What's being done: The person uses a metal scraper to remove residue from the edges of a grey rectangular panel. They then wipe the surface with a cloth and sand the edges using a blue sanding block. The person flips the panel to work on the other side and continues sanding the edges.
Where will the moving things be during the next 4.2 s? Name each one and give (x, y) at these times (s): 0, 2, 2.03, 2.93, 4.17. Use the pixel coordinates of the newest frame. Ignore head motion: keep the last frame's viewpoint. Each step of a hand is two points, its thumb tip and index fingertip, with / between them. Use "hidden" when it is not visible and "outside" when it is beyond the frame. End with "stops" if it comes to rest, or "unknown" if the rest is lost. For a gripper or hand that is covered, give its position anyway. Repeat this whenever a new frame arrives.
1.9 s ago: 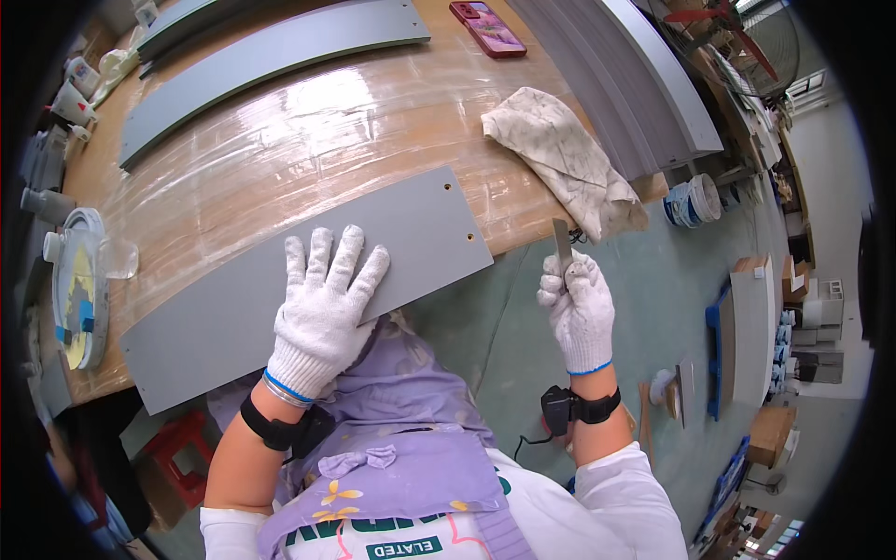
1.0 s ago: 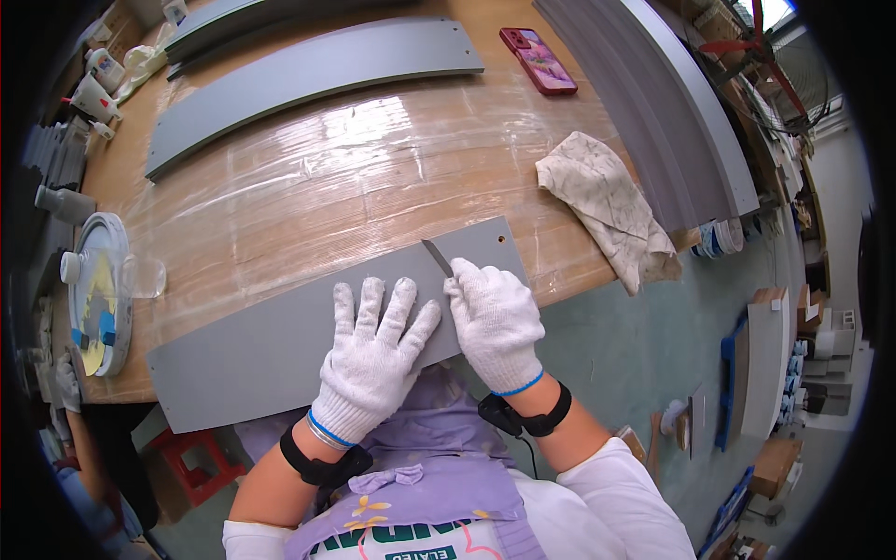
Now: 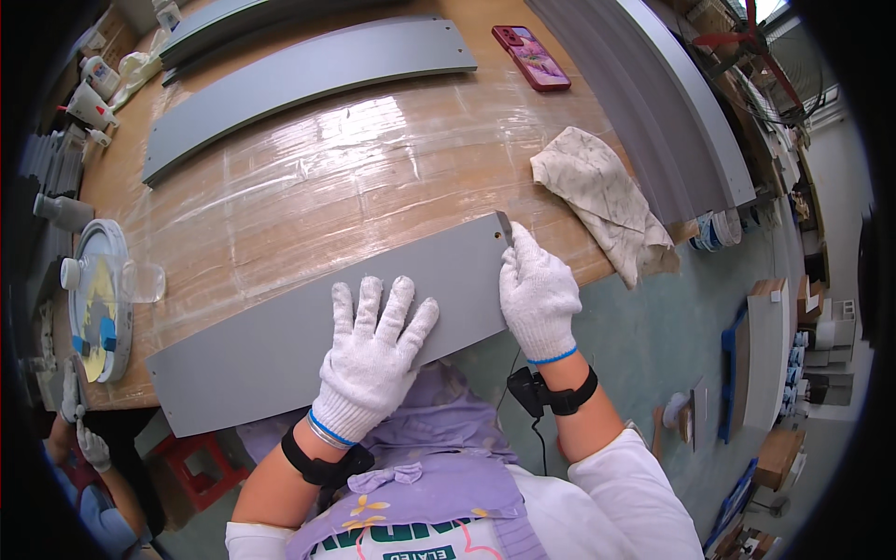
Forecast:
grey rectangular panel: (333, 323) (317, 335) (317, 335) (317, 335) (288, 351)
thin metal scraper blade: (507, 231) (514, 245) (514, 245) (502, 241) (253, 340)
left hand: (412, 362)/(428, 308) (312, 394)/(281, 333) (312, 394)/(280, 334) (312, 394)/(280, 334) (222, 410)/(191, 376)
right hand: (511, 260)/(517, 224) (512, 274)/(521, 237) (511, 275)/(520, 237) (495, 276)/(502, 240) (261, 348)/(258, 361)

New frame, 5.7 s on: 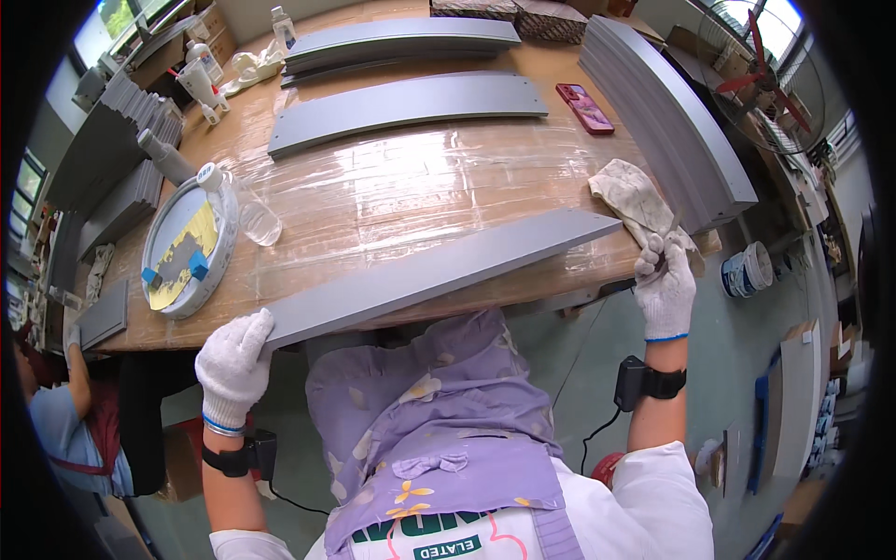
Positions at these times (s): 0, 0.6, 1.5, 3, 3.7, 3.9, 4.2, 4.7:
grey rectangular panel: (441, 269) (423, 253) (441, 300) (442, 298) (440, 297) (441, 296) (454, 290) (459, 287)
thin metal scraper blade: (664, 253) (579, 132) (600, 231) (603, 231) (595, 236) (602, 236) (564, 227) (617, 238)
left hand: (268, 342)/(271, 313) (270, 320)/(249, 304) (259, 347)/(273, 341) (258, 348)/(274, 340) (258, 349)/(272, 340) (258, 348)/(272, 340) (271, 335)/(282, 330) (273, 336)/(286, 332)
right hand: (671, 237)/(664, 232) (586, 149)/(578, 143) (602, 232)/(606, 233) (602, 241)/(607, 232) (595, 252)/(601, 235) (600, 249)/(606, 234) (556, 253)/(558, 243) (618, 252)/(622, 243)

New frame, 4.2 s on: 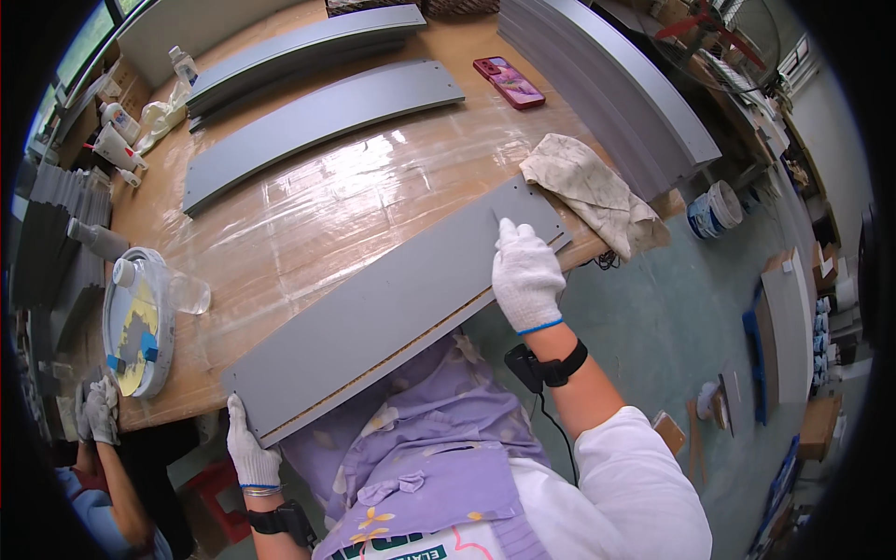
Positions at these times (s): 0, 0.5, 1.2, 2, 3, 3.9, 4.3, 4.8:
grey rectangular panel: (399, 308) (403, 303) (399, 304) (400, 303) (387, 311) (383, 320) stops
thin metal scraper blade: (498, 224) (563, 221) (570, 241) (557, 227) (316, 317) (431, 332) (441, 334) (450, 324)
left hand: (230, 399)/(241, 389) (233, 400)/(245, 390) (231, 401)/(239, 390) (231, 401)/(241, 390) (234, 432)/(270, 417) stops
right hand: (495, 255)/(495, 243) (567, 237)/(570, 225) (574, 269)/(573, 240) (562, 256)/(561, 231) (350, 327)/(333, 303) (458, 368)/(440, 326) (466, 367)/(447, 325) (466, 364)/(451, 323)

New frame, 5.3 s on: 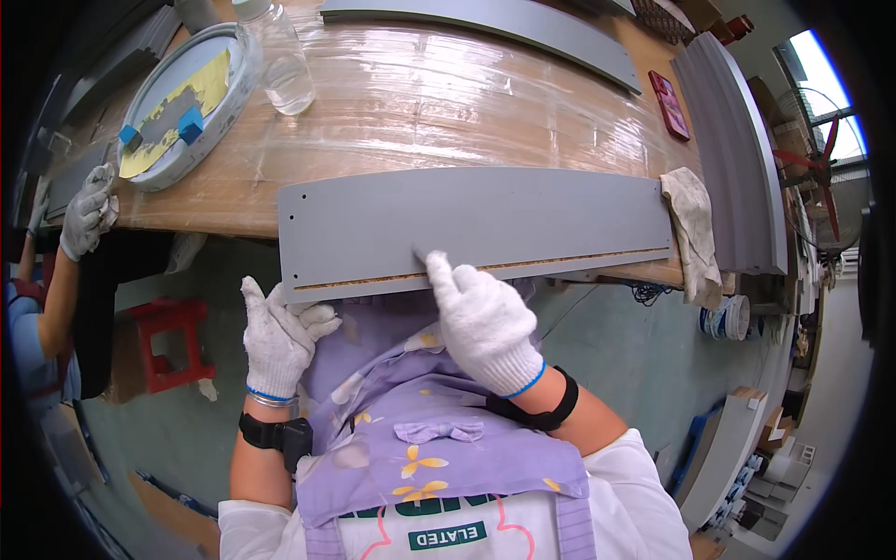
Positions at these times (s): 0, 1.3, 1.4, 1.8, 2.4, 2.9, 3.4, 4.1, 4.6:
grey rectangular panel: (483, 227) (479, 219) (480, 214) (483, 215) (475, 209) (479, 208) (477, 208) stops
thin metal scraper blade: (423, 260) (584, 216) (516, 205) (359, 201) (324, 261) (329, 177) (325, 210) (324, 277) (335, 322)
left hand: (241, 279)/(306, 272) (242, 284)/(309, 275) (245, 288)/(312, 278) (249, 298)/(326, 278) (254, 302)/(326, 281) (252, 305)/(327, 282) (250, 307)/(325, 283) (244, 309)/(322, 280) (241, 309)/(319, 277)
right hand: (461, 309)/(448, 264) (572, 243)/(581, 211) (516, 242)/(518, 206) (363, 246)/(335, 213) (341, 253)/(305, 232) (339, 214)/(312, 188) (333, 221)/(307, 196) (341, 273)/(307, 252) (355, 318)/(320, 301)

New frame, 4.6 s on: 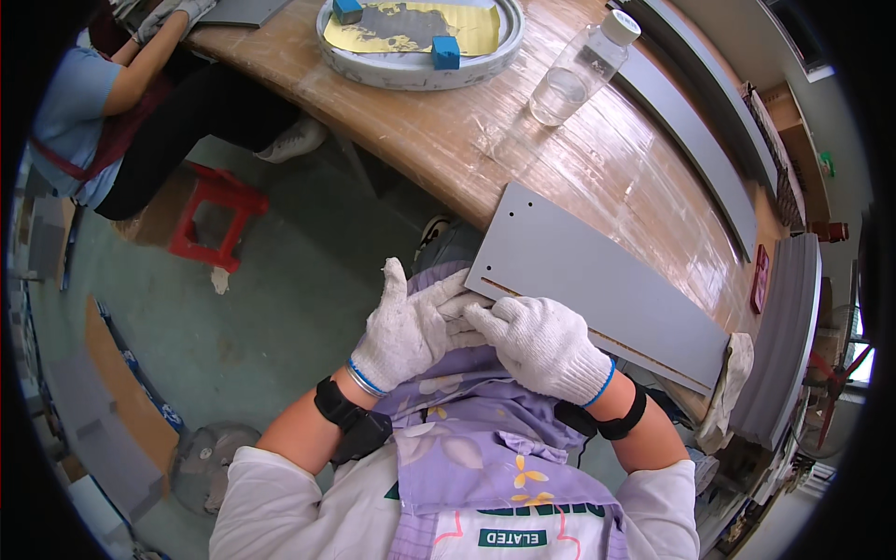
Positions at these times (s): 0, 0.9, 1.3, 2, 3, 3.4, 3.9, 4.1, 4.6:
grey rectangular panel: (616, 288) (624, 302) (624, 302) (626, 307) (637, 314) stops
thin metal scraper blade: (459, 316) (597, 314) (648, 303) (462, 290) (685, 243) (695, 225) stops
stained off-white cloth: (729, 385) (729, 385) (729, 385) (729, 385) (729, 385) (732, 383) (769, 416) (722, 372) (603, 302)
left hand: (390, 255)/(481, 272) (344, 271)/(342, 260) (386, 245)/(390, 239) (427, 236)/(450, 250) (437, 200)/(440, 210) (441, 198)/(441, 210) (441, 197)/(443, 209) (452, 199)/(454, 214) (448, 196)/(453, 216)
right hand: (505, 329)/(481, 297) (610, 343)/(604, 320) (639, 333)/(653, 311) (495, 333)/(489, 304) (702, 273)/(697, 265) (729, 346)/(755, 342) (790, 436)/(794, 423) (761, 384)/(769, 372) (550, 321)/(585, 257)

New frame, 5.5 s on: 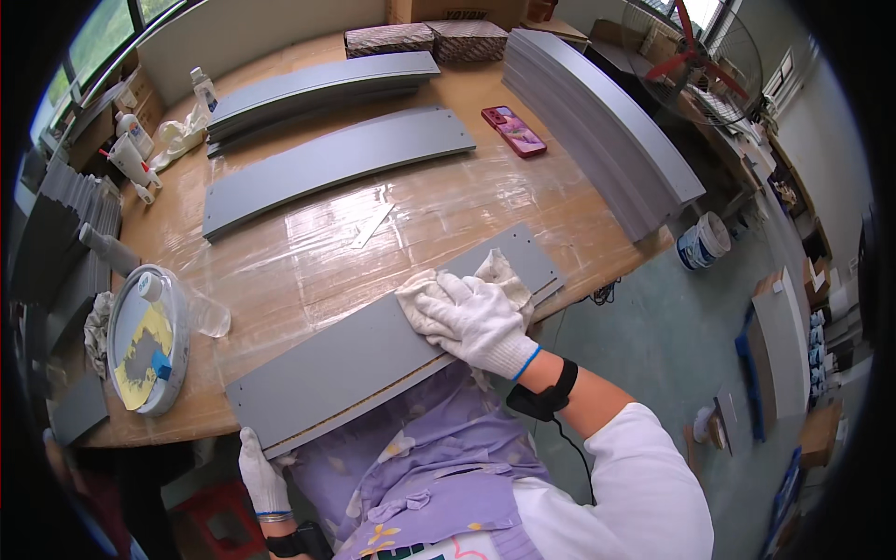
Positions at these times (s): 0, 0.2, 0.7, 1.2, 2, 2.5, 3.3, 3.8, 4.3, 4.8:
stained off-white cloth: (465, 298) (573, 223) (548, 222) (548, 222) (550, 218) (549, 219) (547, 219) (548, 219) (579, 215) (404, 331)
right hand: (450, 312)/(446, 272) (550, 230)/(559, 210) (537, 232)/(532, 220) (532, 232)/(536, 227) (541, 234)/(534, 228) (542, 235)/(536, 229) (541, 233)/(533, 223) (541, 237)/(533, 226) (582, 182)/(574, 171) (387, 347)/(374, 294)

